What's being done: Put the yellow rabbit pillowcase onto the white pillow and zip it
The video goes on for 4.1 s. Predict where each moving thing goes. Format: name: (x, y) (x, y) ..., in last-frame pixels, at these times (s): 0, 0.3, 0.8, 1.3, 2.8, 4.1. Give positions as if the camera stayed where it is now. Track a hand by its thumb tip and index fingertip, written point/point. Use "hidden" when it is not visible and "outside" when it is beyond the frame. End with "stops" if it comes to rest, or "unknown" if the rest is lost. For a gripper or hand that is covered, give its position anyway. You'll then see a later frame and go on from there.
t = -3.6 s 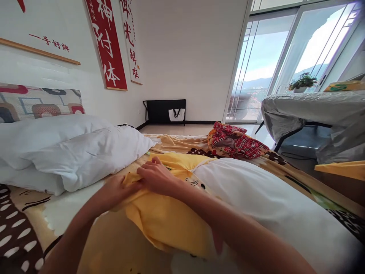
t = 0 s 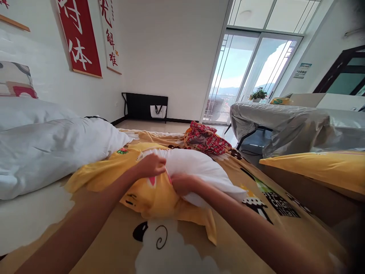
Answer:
yellow rabbit pillowcase: (134, 183) (131, 185) (127, 180) (131, 189) (122, 168) (123, 172)
white pillow with navy stripe: (194, 175) (191, 181) (190, 177) (191, 186) (211, 196) (205, 211)
left hand: (164, 171)/(159, 173) (148, 172)/(145, 173) (145, 154)/(144, 160) (157, 162)/(145, 172) (183, 170)/(180, 175) (200, 174)/(203, 171)
right hand: (174, 193)/(172, 191) (172, 211)/(170, 201) (146, 172)/(148, 172) (163, 195)/(164, 196) (164, 188)/(158, 182) (191, 181)/(185, 180)

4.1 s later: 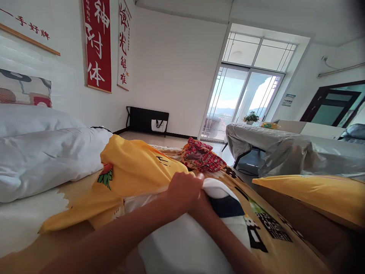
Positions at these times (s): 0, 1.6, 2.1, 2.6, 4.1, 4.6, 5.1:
yellow rabbit pillowcase: (125, 179) (129, 176) (136, 179) (148, 176) (147, 189) (154, 191) (154, 194)
white pillow with navy stripe: (197, 225) hidden (211, 219) (212, 215) (228, 207) (231, 212) (230, 212)
left hand: (194, 186)/(196, 184) (180, 188)/(173, 196) (195, 209)/(196, 206) (109, 143)/(109, 143) unknown

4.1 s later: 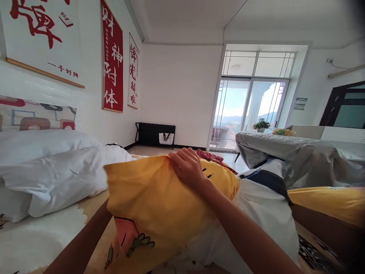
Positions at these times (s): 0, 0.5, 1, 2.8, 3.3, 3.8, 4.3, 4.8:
yellow rabbit pillowcase: (163, 202) (169, 204) (169, 207) (169, 215) (174, 217) (179, 201) (173, 210) (170, 211)
white pillow with navy stripe: (242, 221) (246, 226) (244, 226) (258, 225) (260, 231) (256, 230) (255, 228) (252, 230)
right hand: (173, 156)/(171, 161) (168, 189)/(165, 193) unknown

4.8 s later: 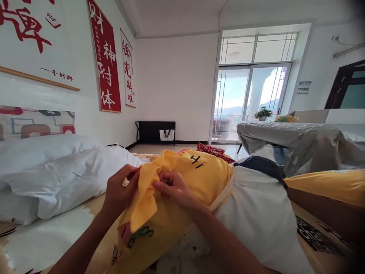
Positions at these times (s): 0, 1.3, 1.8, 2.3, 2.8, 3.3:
yellow rabbit pillowcase: (168, 205) (166, 199) (160, 199) (157, 186) (160, 181) (161, 177)
white pillow with navy stripe: (248, 217) (246, 222) (251, 207) (233, 182) (225, 179) (229, 176)
left hand: (142, 173)/(142, 176) (114, 157)/(113, 169) unknown
right hand: (153, 183)/(159, 189) (190, 144)/(200, 156) (148, 158)/(150, 165) (135, 166)/(133, 161) (142, 152)/(143, 151) (145, 143)/(147, 148)

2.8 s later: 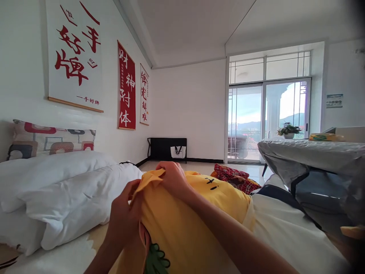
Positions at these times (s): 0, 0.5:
white pillow with navy stripe: (274, 232) (284, 232)
left hand: (143, 188)/(144, 181) (162, 173)/(162, 175)
right hand: (156, 178)/(157, 178) (160, 169)/(163, 175)

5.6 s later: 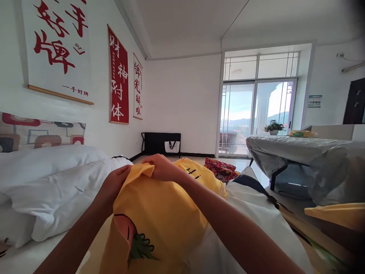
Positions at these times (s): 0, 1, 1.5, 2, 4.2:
yellow rabbit pillowcase: (160, 213) (162, 214) hidden hidden (123, 236)
white pillow with navy stripe: (245, 225) (237, 243) (219, 237) (209, 234) (203, 249)
right hand: (145, 175)/(142, 174) (150, 162)/(153, 165) (182, 185)/(175, 164) (208, 261)/(188, 238) (187, 203)/(190, 190)

